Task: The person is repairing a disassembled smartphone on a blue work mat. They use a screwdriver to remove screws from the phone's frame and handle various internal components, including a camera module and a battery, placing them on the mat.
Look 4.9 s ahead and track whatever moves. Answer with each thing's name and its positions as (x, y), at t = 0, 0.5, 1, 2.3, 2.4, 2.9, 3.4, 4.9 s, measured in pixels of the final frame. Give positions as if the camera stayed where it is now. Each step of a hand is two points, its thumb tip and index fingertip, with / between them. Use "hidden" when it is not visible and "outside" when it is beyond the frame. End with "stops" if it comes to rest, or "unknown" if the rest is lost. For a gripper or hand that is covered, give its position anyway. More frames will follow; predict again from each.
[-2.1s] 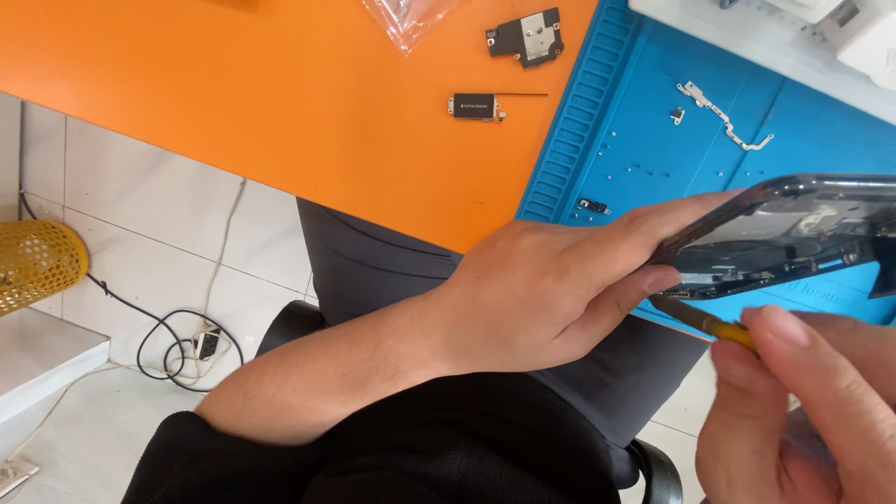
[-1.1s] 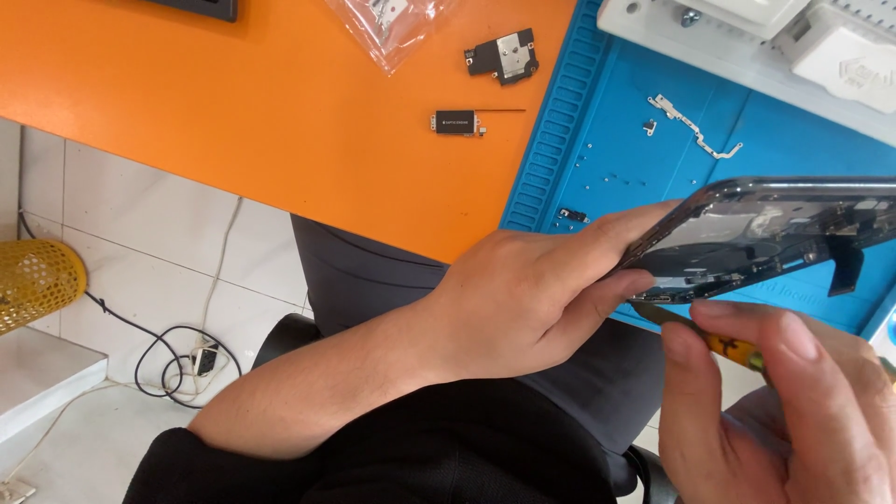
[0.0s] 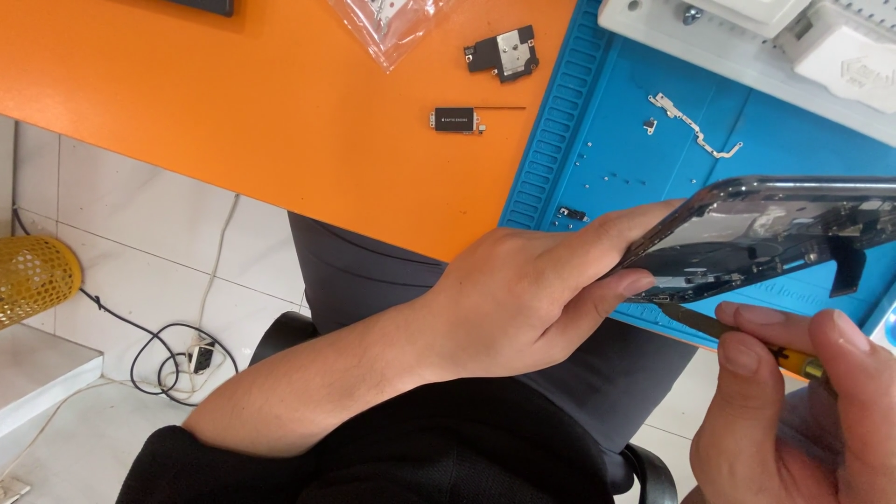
black smartphone frame: (767, 237) (769, 238) (770, 239) (775, 242) (775, 242) (749, 225) (517, 141) (556, 160)
yellow and olive precision screwdriver: (756, 346) (747, 337) (726, 327) (732, 337) (756, 350) (885, 357) (827, 294) (737, 307)
left hand: (637, 286)/(677, 195) (640, 291)/(677, 199) (639, 288)/(677, 199) (646, 292)/(683, 205) (644, 293)/(680, 207) (623, 281)/(647, 222) (535, 239)/(527, 180) (573, 258)/(559, 196)
right hand: (748, 339)/(827, 309) (737, 333)/(810, 296) (720, 344)/(802, 309) (726, 347)/(801, 342) (747, 351)/(829, 356) (852, 355)/(869, 336) (808, 281)/outside (715, 335)/(750, 204)

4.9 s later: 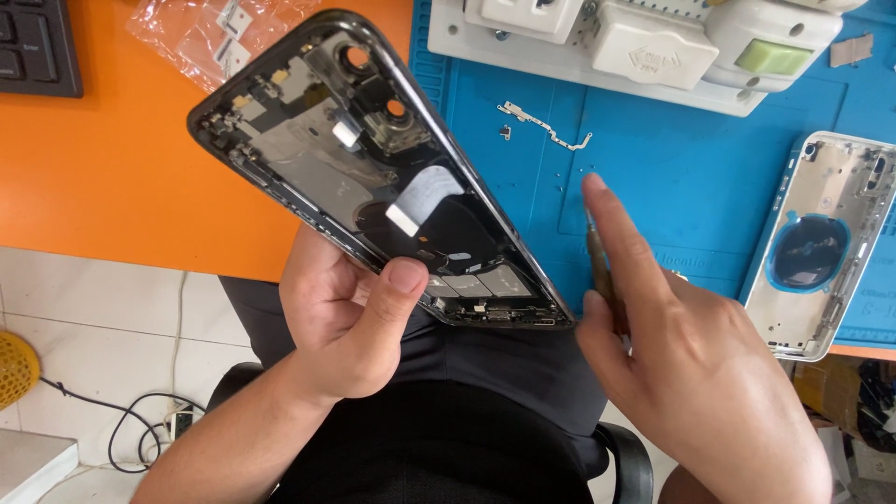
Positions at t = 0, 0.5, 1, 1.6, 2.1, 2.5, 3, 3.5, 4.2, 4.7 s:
black smartphone frame: (378, 182) (563, 187) (567, 190) (574, 192) (575, 191) (575, 193) (566, 192) (544, 206) (526, 229) (524, 233)
yellow and olive precision screwdriver: (603, 280) (807, 407) (600, 376) (588, 372) (587, 371) (590, 369) (598, 350) (585, 333) (569, 315) (579, 281)
left hand: (409, 269)/(396, 213) (484, 268)/(492, 219) (490, 269)/(495, 210) (491, 271)/(494, 210) (491, 271)/(494, 207) (492, 271)/(494, 202) (483, 267)/(488, 201) (482, 272)/(495, 206) stops
right hand: (594, 309)/(594, 185) (769, 403)/(701, 385) (548, 353)/(564, 328) (540, 347)/(549, 322) (537, 346)/(547, 321) (541, 342)/(548, 317) (545, 326)/(564, 297) (533, 312)/(546, 289) (529, 305)/(567, 239) (551, 278)/(583, 276)

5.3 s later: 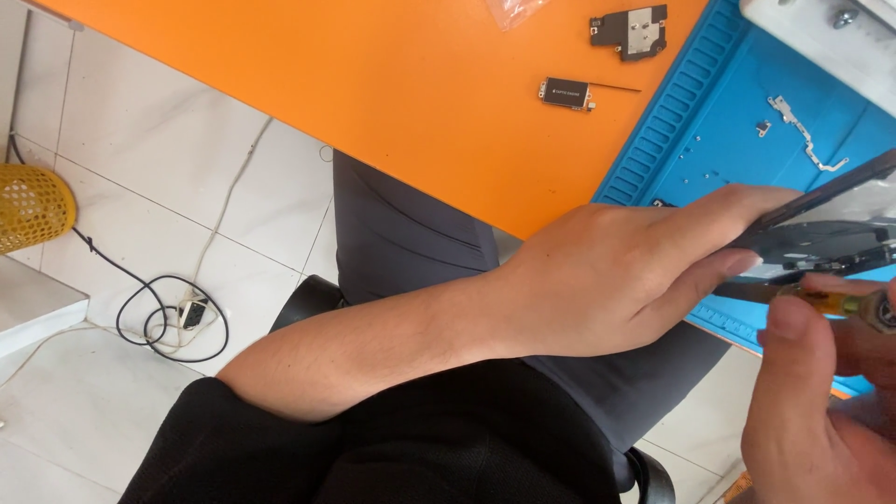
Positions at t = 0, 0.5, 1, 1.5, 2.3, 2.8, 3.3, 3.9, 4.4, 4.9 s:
black smartphone frame: (829, 231) (831, 230) (831, 227) (836, 226) (834, 225) (840, 225) (615, 102) (615, 92) (523, 108) (570, 131)
yellow and olive precision screwdriver: (809, 298) (821, 326) (824, 329) (825, 329) (825, 331) (832, 355) (886, 340) (848, 316) (824, 353) (831, 330)
left hand: (742, 265)/(783, 200) (744, 263)/(785, 193) (740, 262)/(786, 194) (742, 263)/(788, 192) (741, 263)/(784, 193) (737, 260)/(785, 195) (621, 190)/(609, 137) (621, 181)/(607, 100) (527, 185)/(510, 84) (584, 211)/(569, 165)
right hand: (770, 300)/(850, 281) (776, 314)/(821, 291) (782, 312)/(819, 296) (789, 308)/(817, 299) (789, 310)/(818, 305) (827, 348)/(835, 328) outside (839, 315)/outside (830, 340)/(807, 247) (843, 353)/(834, 235)

